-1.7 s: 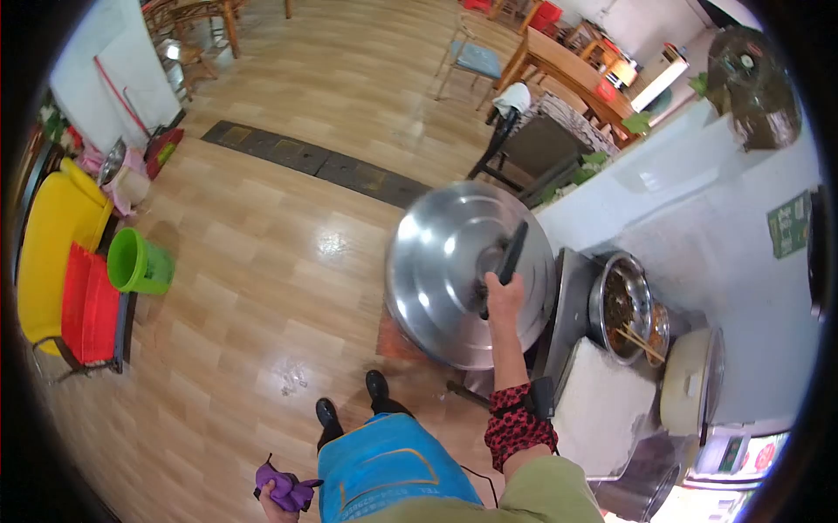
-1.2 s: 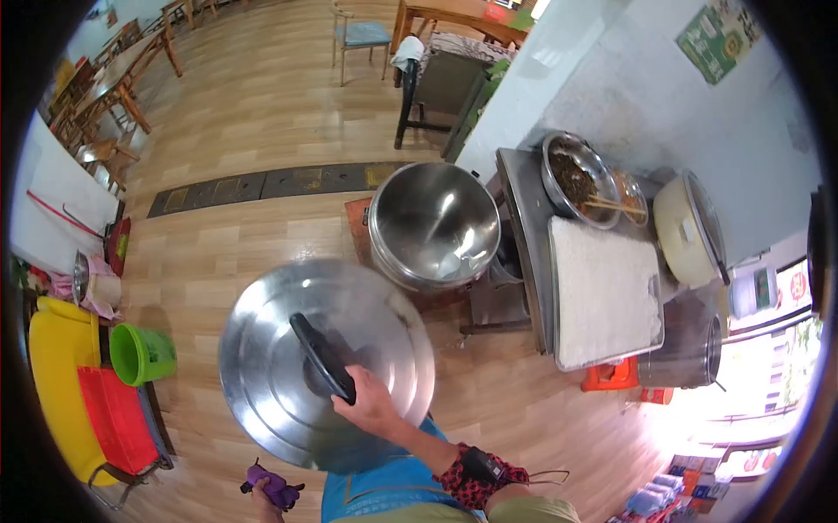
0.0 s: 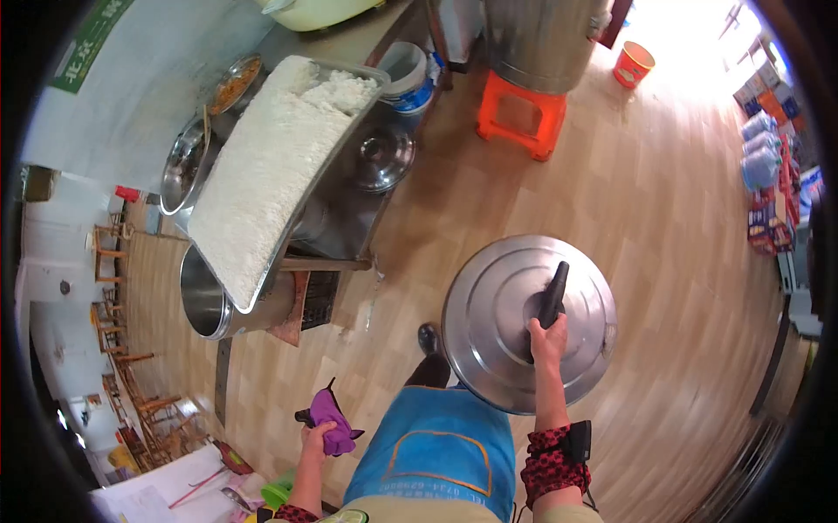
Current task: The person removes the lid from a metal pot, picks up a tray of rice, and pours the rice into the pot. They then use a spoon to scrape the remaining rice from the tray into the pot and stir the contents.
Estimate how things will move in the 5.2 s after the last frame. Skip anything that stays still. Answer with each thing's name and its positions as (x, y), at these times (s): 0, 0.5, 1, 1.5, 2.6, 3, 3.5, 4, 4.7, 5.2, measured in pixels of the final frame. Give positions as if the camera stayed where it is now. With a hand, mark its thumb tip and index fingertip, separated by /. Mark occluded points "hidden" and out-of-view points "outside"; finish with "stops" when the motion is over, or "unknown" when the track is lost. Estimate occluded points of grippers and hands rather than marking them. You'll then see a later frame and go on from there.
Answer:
steel pot lid with black handle: (529, 324) (446, 232) (397, 229) (377, 185) (364, 191) (364, 191) hidden hidden hidden hidden
purple cloth mitt: (331, 422) (342, 426) (423, 437) (409, 353) (414, 345) (383, 394) (287, 409) (207, 407) (168, 376) (190, 381)
dark gray and yellow cloth mitt: (304, 417) (320, 429) (412, 457) (414, 371) (418, 362) (387, 413) (299, 428) (230, 435) (174, 386) hidden
left hand: (333, 426)/(329, 418) (341, 426)/(339, 424) (415, 436)/(420, 438) (408, 357)/(413, 353) (412, 348)/(418, 344) (376, 396)/(383, 389) (289, 419)/(296, 415) (224, 436)/(231, 428) (172, 379)/(178, 376) (184, 382)/(192, 378)
right hand: (535, 320)/(551, 315) (455, 226)/(470, 218) (373, 184)/(379, 184) (374, 166)/(378, 163) (387, 186)/(386, 179) (373, 369)/(375, 363) (286, 409)/(278, 402) (202, 396)/(209, 402) (165, 382)/(161, 368) (255, 291)/(260, 292)

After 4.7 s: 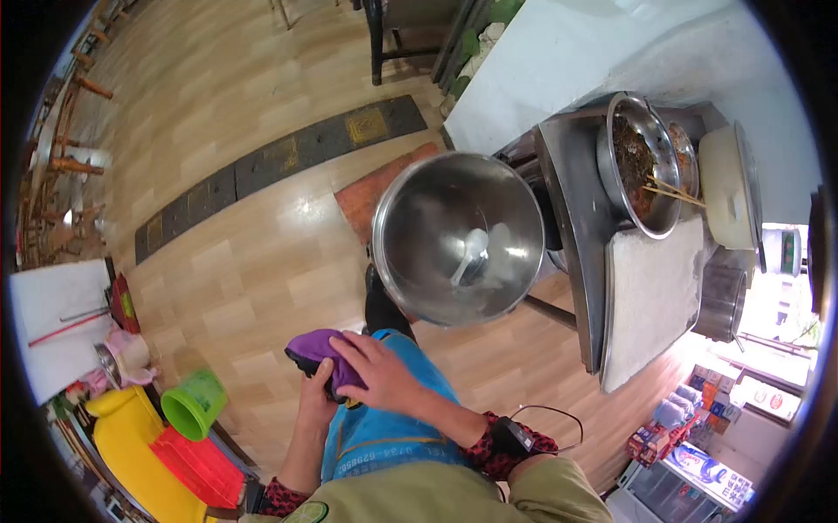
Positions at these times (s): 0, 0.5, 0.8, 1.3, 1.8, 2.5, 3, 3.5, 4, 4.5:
purple cloth mitt: (327, 356) (314, 339) (310, 324) (301, 317) (318, 312) (424, 268) (470, 201) (404, 258) (458, 217) (440, 230)
dark gray and yellow cloth mitt: (318, 371) hidden hidden hidden hidden (387, 256) (304, 286) (322, 292) (314, 282) (321, 258)
white plastic rice paddle: (471, 252) (471, 252) (463, 241) (449, 221) (452, 216) (438, 234) (450, 206) (433, 244) (480, 221) (485, 223)
left hand: (330, 361)/(329, 346) (295, 334)/(304, 325) (291, 316)/(301, 310) (284, 304)/(295, 297) (300, 298)/(310, 292) (384, 269)/(385, 258) (308, 285)/(306, 280) (325, 290)/(323, 286) (316, 278)/(316, 277) (318, 250)/(325, 247)
right hand: (345, 385)/(337, 343) (460, 253)/(462, 257) (450, 262)/(463, 259) (440, 237)/(442, 235) (445, 228)/(444, 231) (435, 267)/(443, 244) (469, 213)/(466, 202) (400, 251)/(402, 252) (464, 207)/(460, 207) (459, 246)/(448, 232)

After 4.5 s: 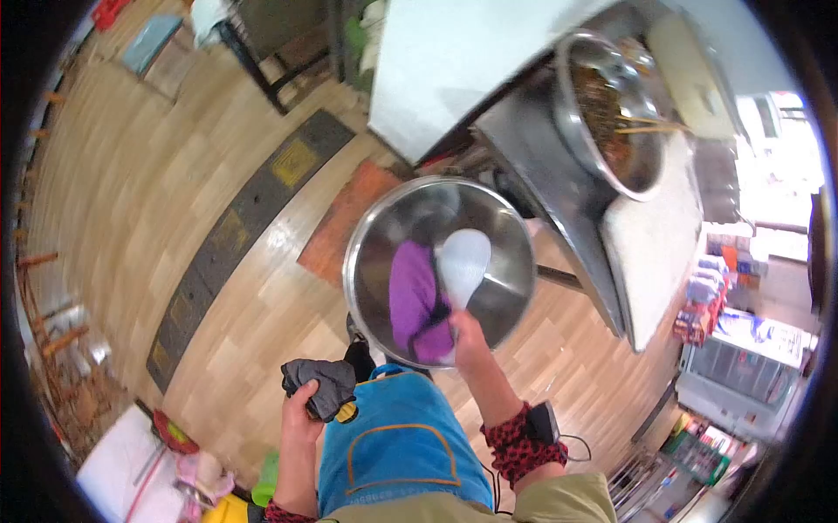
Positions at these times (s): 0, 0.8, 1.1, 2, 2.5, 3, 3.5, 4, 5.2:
purple cloth mitt: (418, 301) (583, 453) (629, 452) (671, 392) (662, 400) (695, 348) (710, 217) (704, 211) (653, 362)
dark gray and yellow cloth mitt: (321, 387) (507, 431) (558, 427) (568, 390) (597, 402) (581, 401) (607, 378) (589, 364) (425, 448)
white plastic rice paddle: (462, 271) (619, 439) (654, 435) (685, 385) (677, 391) (712, 341) (715, 196) (701, 175) (669, 328)
metal tray of rice: (655, 248) (655, 248) (655, 248) (655, 248) (655, 248) (655, 248) (650, 248) (636, 251) (536, 369)
left hand: (314, 385)/(318, 370) (515, 432)/(513, 413) (561, 424)/(560, 412) (576, 381)/(567, 374) (603, 404)/(595, 396) (585, 400)/(577, 384) (612, 372)/(598, 357) (596, 361)/(588, 360) (439, 452)/(425, 445)
right hand: (446, 314)/(427, 294) (590, 465)/(591, 442) (637, 460)/(631, 439) (678, 394)/(671, 383) (666, 405)/(663, 396) (699, 353)/(701, 343) (716, 215)/(714, 210) (704, 192)/(697, 188) (656, 344)/(648, 340)

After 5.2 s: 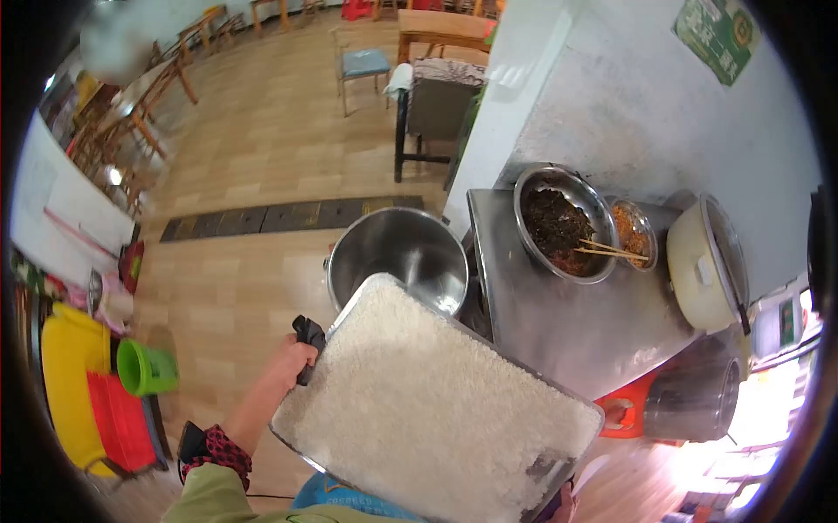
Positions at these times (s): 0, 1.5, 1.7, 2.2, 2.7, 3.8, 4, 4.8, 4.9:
purple cloth mitt: (555, 505) (275, 435) (275, 433) (277, 428) (276, 420) (317, 489) (350, 509) (589, 375) (593, 382)
dark gray and yellow cloth mitt: (308, 344) (354, 145) (250, 222) (242, 410) (245, 397) (258, 390) (257, 388) (250, 381) (238, 367)
white plastic rice paddle: (589, 472) (335, 458) (329, 456) (314, 445) hidden (345, 501) outside (611, 381) (584, 356)
metal tray of rice: (432, 405) (356, 323) (358, 325) (353, 332) (367, 335) (380, 334) (381, 335) (380, 336) (375, 331)
left hand: (313, 356)/(309, 348) (351, 151)/(356, 146) (252, 224)/(258, 221) (237, 397)/(249, 400) (245, 390)/(252, 391) (262, 379)/(263, 381) (264, 381)/(266, 382) (251, 372)/(250, 374) (240, 359)/(238, 360)
right hand: (566, 482)/(560, 479) (308, 437)/(311, 435) (305, 436)/(306, 433) (300, 427)/(294, 417) (299, 420)/(297, 416) (328, 486)/(329, 482) (359, 507)/(366, 506) (595, 374)/(593, 382) (559, 367)/(558, 377)

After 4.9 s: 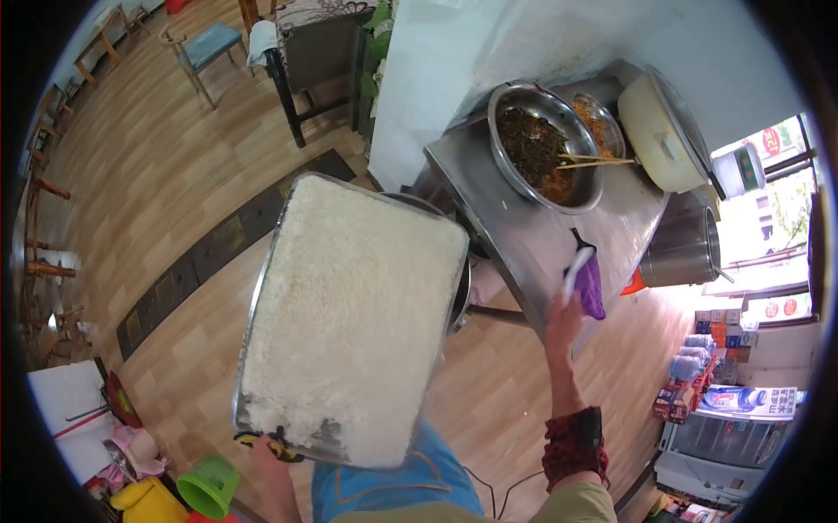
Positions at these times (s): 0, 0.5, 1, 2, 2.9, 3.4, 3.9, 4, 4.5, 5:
dark gray and yellow cloth mitt: (268, 445) (139, 398) (114, 380) (118, 362) (121, 375) (120, 375) (124, 379) (124, 379) (123, 377) (127, 383)
white plastic rice paddle: (576, 271) (416, 318) (402, 330) (404, 290) (394, 293) (380, 348) (397, 303) (411, 294) (358, 310) (381, 289)
metal tray of rice: (351, 320) (277, 318) (267, 294) (286, 264) (291, 264) (290, 270) (293, 266) (292, 265) (292, 265) (288, 271)
left hand: (264, 437)/(263, 438) (145, 393)/(138, 383) (119, 378)/(108, 347) (132, 364)/(114, 326) (134, 372)/(119, 336) (136, 375)/(116, 334) (138, 378)/(118, 335) (137, 377)/(119, 335) (138, 378)/(119, 338) (141, 381)/(120, 344)
right hand: (557, 292)/(558, 298) (429, 349)/(424, 350) (420, 344)/(409, 355) (404, 302)/(401, 314) (391, 297)/(392, 306) (403, 354)/(404, 369) (391, 316)/(392, 326) (399, 309)/(399, 318) (375, 325)/(372, 342) (383, 301)/(384, 317)

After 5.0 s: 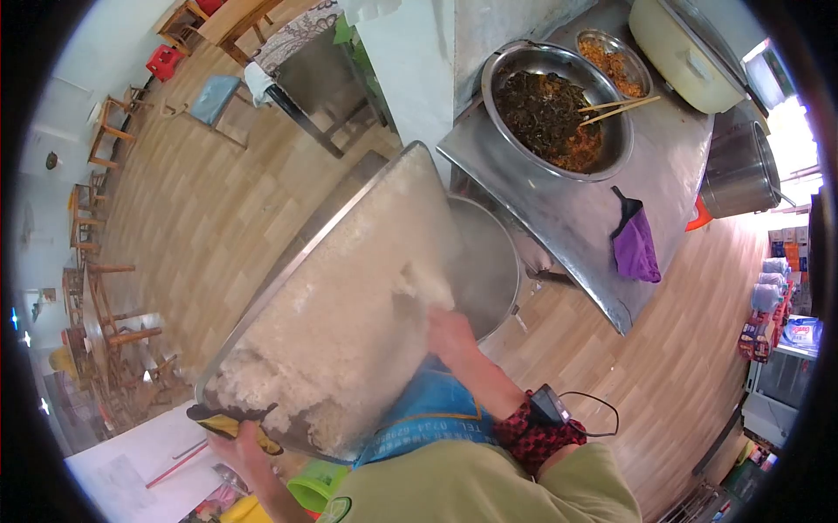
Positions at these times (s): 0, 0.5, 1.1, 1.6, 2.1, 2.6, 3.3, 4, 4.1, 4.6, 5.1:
white plastic rice paddle: (429, 298) (432, 370) (436, 349) (439, 333) (424, 359) (470, 284) (458, 243) (447, 281) (418, 284) (433, 235) (459, 281)
left hand: (245, 423)/(224, 401) (247, 422)/(224, 398) (247, 420)/(223, 397) (246, 419)/(222, 398) (248, 419)/(229, 396) (249, 419)/(227, 398) (249, 421)/(227, 400) (251, 428)/(223, 413) (251, 428)/(223, 413) (249, 432)/(222, 420) (256, 428)/(226, 408)
right hand: (433, 308)/(436, 323) (457, 365)/(459, 382) (421, 359)/(423, 375) (459, 345)/(462, 359) (440, 364)/(448, 381) (478, 295)/(473, 304) (473, 251)/(471, 255) (469, 307)/(462, 313) (446, 308)/(439, 311) (433, 244)/(434, 252) (468, 289)/(468, 302)

